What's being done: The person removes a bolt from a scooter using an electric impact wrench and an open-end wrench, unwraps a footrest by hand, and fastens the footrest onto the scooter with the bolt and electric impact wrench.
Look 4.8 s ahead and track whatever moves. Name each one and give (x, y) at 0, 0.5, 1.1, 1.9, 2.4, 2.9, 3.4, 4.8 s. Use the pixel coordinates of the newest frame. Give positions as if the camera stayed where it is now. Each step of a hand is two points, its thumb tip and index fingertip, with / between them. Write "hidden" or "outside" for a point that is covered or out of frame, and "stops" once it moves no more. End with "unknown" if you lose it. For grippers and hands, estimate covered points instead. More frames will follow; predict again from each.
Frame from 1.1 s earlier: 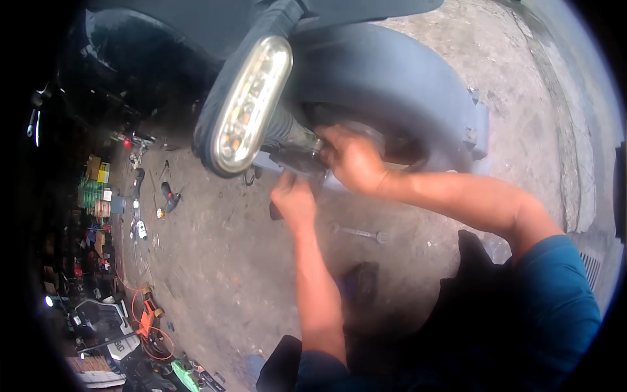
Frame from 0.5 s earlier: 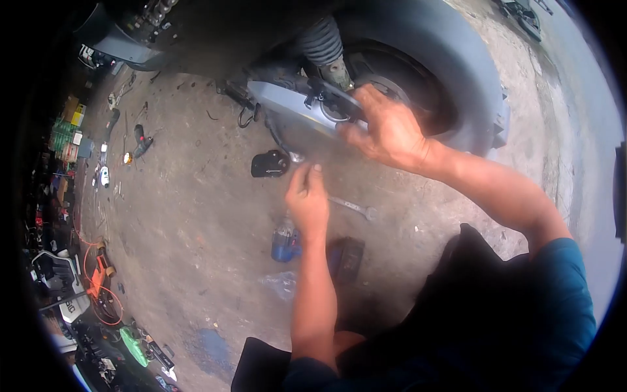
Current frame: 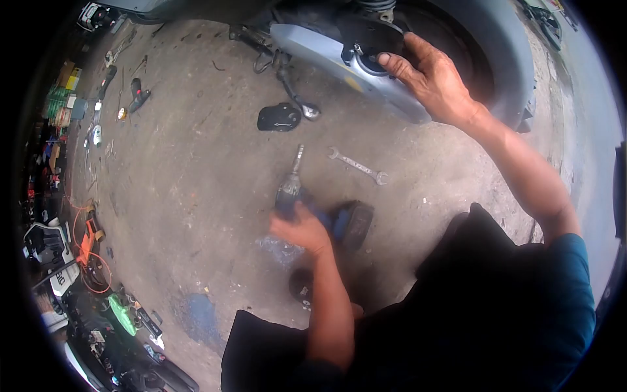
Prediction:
blue cordless impact wrench: (315, 214) (315, 214) (337, 181) (354, 160) (351, 160) (356, 155) (408, 137) (371, 142)
black metal footrest: (372, 41) (375, 33) (383, 33) (385, 31) (383, 31) (380, 40) (386, 46) (390, 41)
left hand: (292, 205)/(273, 212) (319, 199)/(315, 200) (349, 187)/(351, 173) (370, 163)/(369, 146) (354, 144)/(364, 147) (366, 143)/(369, 141) (375, 161)/(378, 142) (371, 151)/(376, 133)
right hand: (384, 60)/(399, 39) (389, 42)/(392, 46) (397, 52)/(399, 58) (396, 56)/(399, 55) (394, 56)/(398, 55) (391, 62)/(394, 58) (399, 77)/(414, 59) (404, 65)/(418, 55)

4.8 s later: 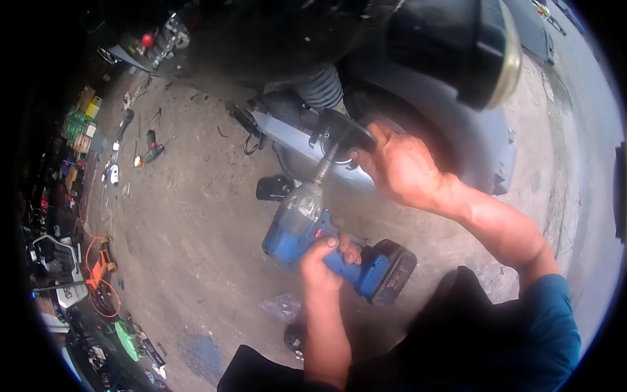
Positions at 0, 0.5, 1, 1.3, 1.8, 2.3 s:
blue cordless impact wrench: (319, 239) (312, 238) stops
black metal footrest: (343, 135) (344, 133) (346, 130) (344, 129) (336, 138) (326, 123)
left hand: (328, 241)/(338, 220) (325, 238)/(316, 223) (330, 243)/(332, 224) (328, 240)/(324, 219) stops
right hand: (356, 160)/(372, 144) (352, 156)/(368, 139) (354, 151)/(367, 137) (349, 148)/(363, 135) (346, 152)/(353, 140) (337, 141)/(344, 133)

